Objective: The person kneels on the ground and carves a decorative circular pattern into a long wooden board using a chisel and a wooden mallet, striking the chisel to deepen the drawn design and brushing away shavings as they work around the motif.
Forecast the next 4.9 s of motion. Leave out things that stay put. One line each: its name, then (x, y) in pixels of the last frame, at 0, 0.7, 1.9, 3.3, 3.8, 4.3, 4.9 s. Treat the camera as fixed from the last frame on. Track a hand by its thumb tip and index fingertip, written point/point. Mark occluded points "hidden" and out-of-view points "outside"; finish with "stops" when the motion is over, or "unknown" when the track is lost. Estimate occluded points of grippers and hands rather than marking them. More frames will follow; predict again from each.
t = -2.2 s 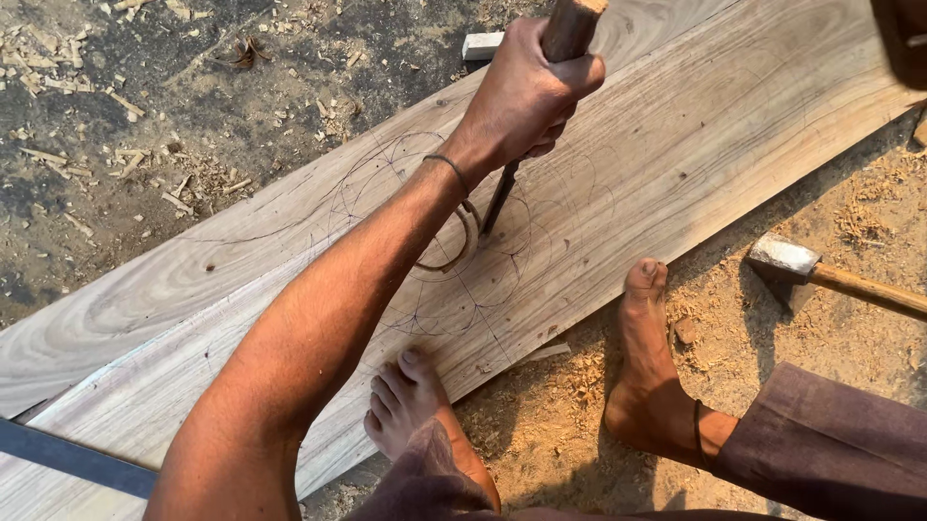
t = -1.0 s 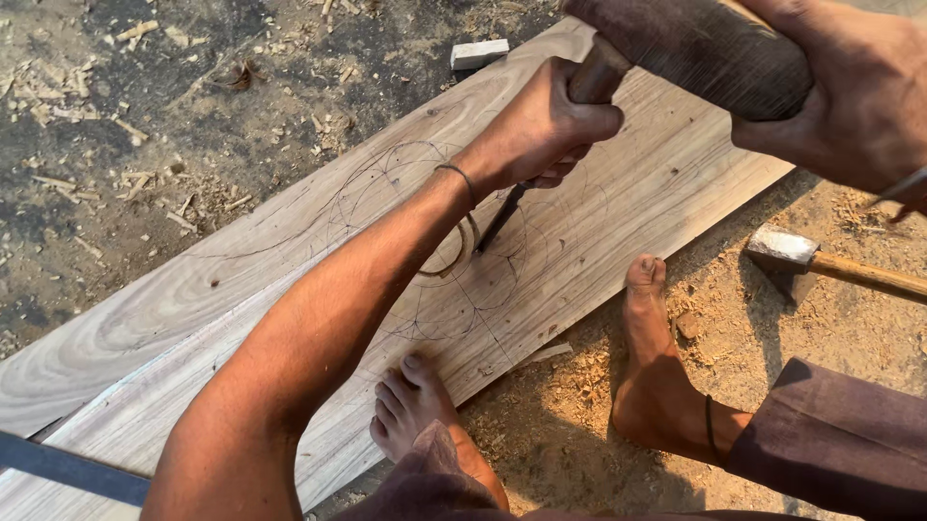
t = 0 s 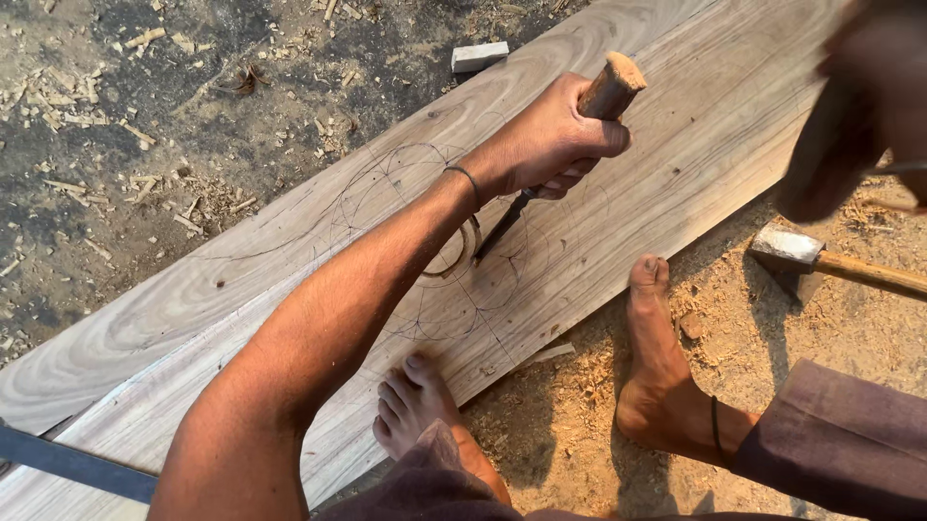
wooden-handled chisel: (553, 159) (514, 95) (563, 212) (562, 182) (553, 172) (556, 159) (543, 155)
dark wooden club mallet: (840, 123) (625, 177) (635, 149) (777, 244) (808, 200) (804, 269) (845, 258)
left hand: (617, 144)/(581, 141) outside/(584, 31) (658, 245)/(628, 206) (646, 181)/(616, 164) (641, 158)/(616, 149) (628, 137)/(609, 134) (622, 129)/(600, 122)
right hand: (760, 139)/outside (612, 208)/(630, 151) (629, 200)/(638, 162) (757, 274)/(772, 225) (791, 254)/(784, 225) (839, 222)/(807, 213) (842, 194)/(801, 199)

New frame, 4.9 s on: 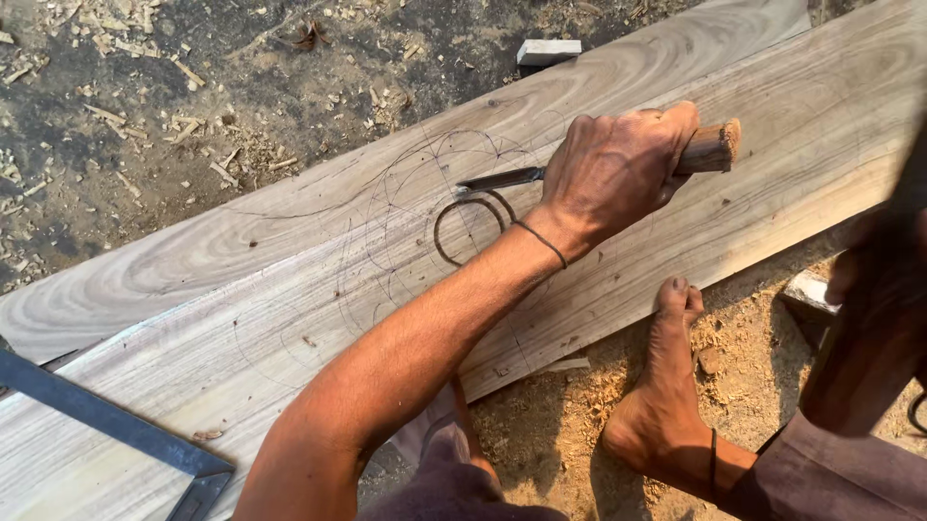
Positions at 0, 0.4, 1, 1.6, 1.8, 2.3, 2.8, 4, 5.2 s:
wooden-handled chisel: (597, 165) (597, 158) (581, 142) (634, 100) (626, 110) (626, 79) (615, 62) (507, 101) (483, 105)
dark wooden club mallet: (876, 318) (866, 308) (854, 162) (776, 132) (787, 107) (843, 182) (810, 116) (768, 14) (795, 52)
left hand: (685, 151)/(665, 141) (679, 135)/(662, 128) (674, 110)/(651, 97) (681, 132)/(635, 116) (651, 138)/(607, 138) (638, 112)/(596, 107) (623, 98)/(603, 88) (579, 36)/(557, 49) (543, 22)/(520, 45)
right hand: (886, 254)/(840, 252) (877, 240)/(840, 235) (819, 212)/(847, 132) (737, 235)/(807, 95) (748, 216)/(796, 105) (695, 199)/(741, 112) (743, 163)/(771, 110) (685, 293)/(675, 293) (670, 288)/(663, 284)

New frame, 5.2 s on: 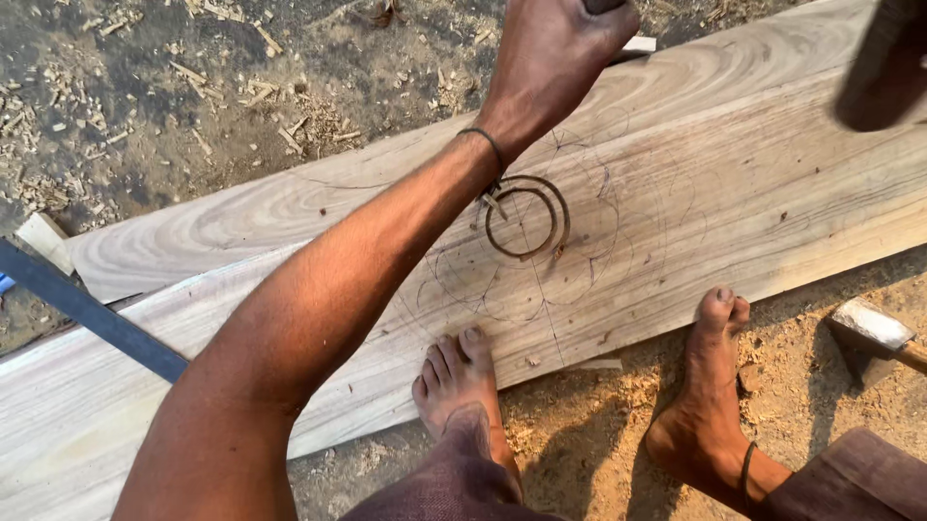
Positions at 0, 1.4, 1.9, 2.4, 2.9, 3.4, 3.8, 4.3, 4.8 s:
wooden-handled chisel: (547, 95) (519, 95) (520, 98) (507, 98) (497, 80) (473, 90) (469, 121) (474, 120) (470, 129)
dark wooden club mallet: (886, 65) (903, 28) outside outside outside outside outside outside outside
left hand: (621, 16)/(594, 38) (582, 8)/(563, 20) (575, 16)/(559, 38) (552, 12)/(540, 37) (536, 17)/(518, 40) (505, 31)/(492, 40) (519, 43)/(498, 83) (518, 49)/(502, 87) (509, 62)/(494, 101)

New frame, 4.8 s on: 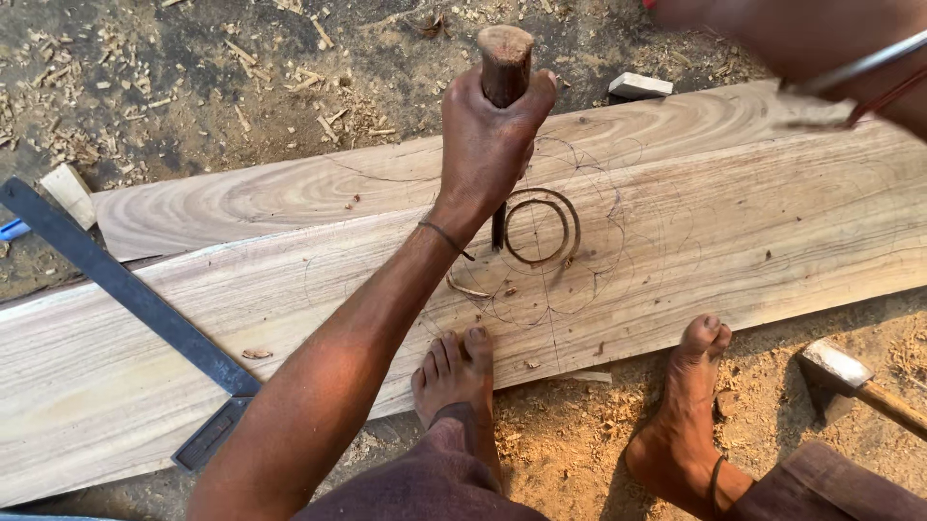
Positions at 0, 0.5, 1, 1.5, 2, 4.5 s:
wooden-handled chisel: (501, 142) (497, 148) (491, 152) (485, 175) (464, 192) (460, 244)
dark wooden club mallet: (578, 10) (547, 3) (525, 23) (504, 42) outside hidden
left hand: (545, 87)/(526, 119) (534, 85)/(525, 110) (525, 92)/(509, 130) (516, 100)/(504, 135) (471, 116)/(470, 148) (454, 192)/(450, 220)
right hand: (699, 322)/(697, 319) (693, 323)/(704, 314) (686, 325)/(710, 310) (685, 323)/(721, 304) (671, 307)/(727, 268) unknown

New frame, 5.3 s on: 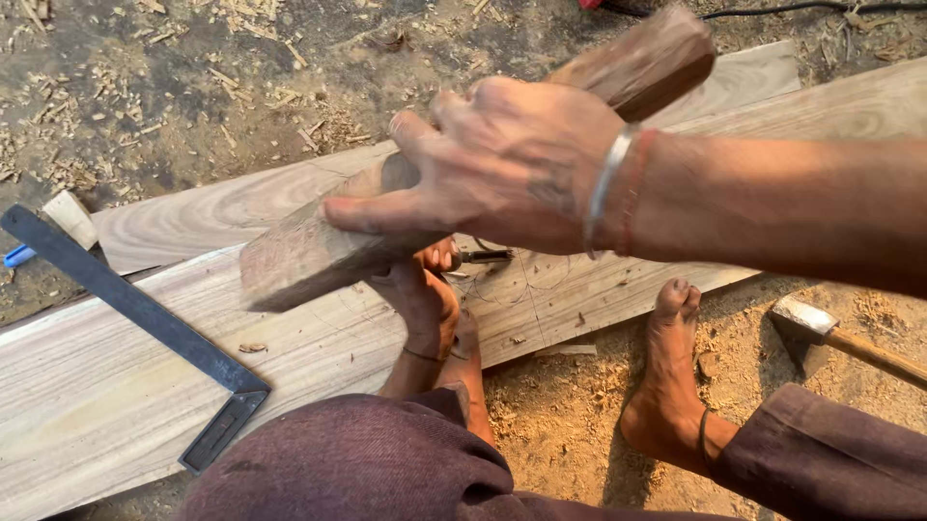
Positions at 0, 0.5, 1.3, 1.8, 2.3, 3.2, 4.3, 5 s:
wooden-handled chisel: (442, 259) (433, 261) (450, 270) (517, 119) (586, 151) (636, 171) (620, 207) (637, 213)
dark wooden club mallet: (463, 174) (397, 157) (452, 186) (690, 294) (657, 291) hidden (836, 251) (866, 240)
left hand: (404, 225)/(410, 238) (408, 228)/(408, 245) (424, 237)/(424, 254) (547, 41)/(540, 52) (656, 103)/(621, 132) (683, 173)/(679, 151) (683, 198)/(662, 189) (677, 218)/(658, 205)
right hand: (417, 160)/(274, 193) (412, 164)/(307, 197) (494, 202)/(403, 149) (666, 302)/(690, 250) (642, 322)/(673, 263) unknown

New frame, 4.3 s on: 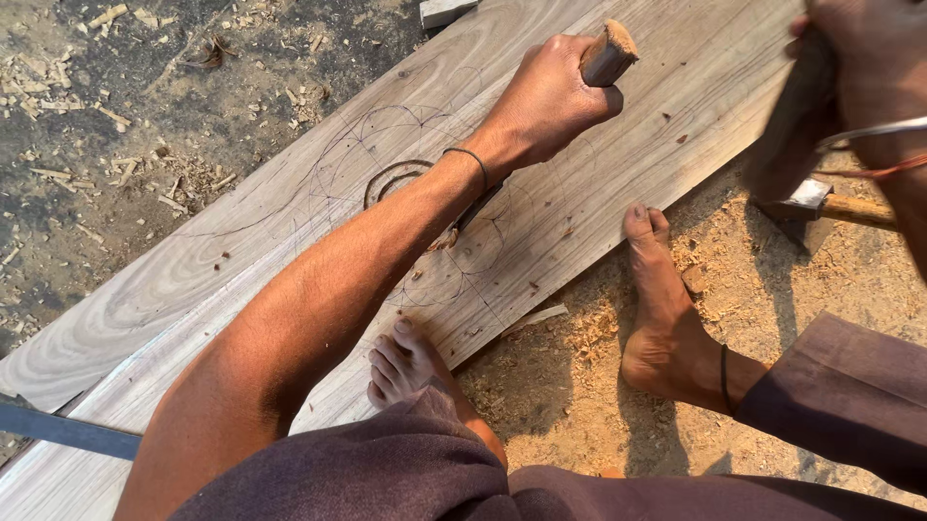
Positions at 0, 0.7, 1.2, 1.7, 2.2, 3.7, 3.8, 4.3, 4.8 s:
wooden-handled chisel: (539, 136) (556, 139) (479, 139) (554, 126) (563, 131) outside (353, 90) (193, 4) (259, 30)
dark wooden club mallet: (800, 109) (844, 72) (742, 70) (771, 76) (785, 128) (665, 150) (651, 144) (626, 108) (636, 106)
left hand: (606, 100)/(579, 97) (602, 130)/(577, 122) (548, 98)/(524, 101) (601, 118)/(581, 103) (605, 143)/(582, 128) outside/(416, 9) outside/(397, 36) outside outside
right hand: (743, 102)/outside (778, 72)/(803, 33) (694, 102)/(746, 14) (701, 108)/(763, 14) (718, 111)/(777, 13) (658, 191)/(681, 89) (643, 184)/(663, 89) (612, 142)/(620, 61) (623, 146)/(634, 76)

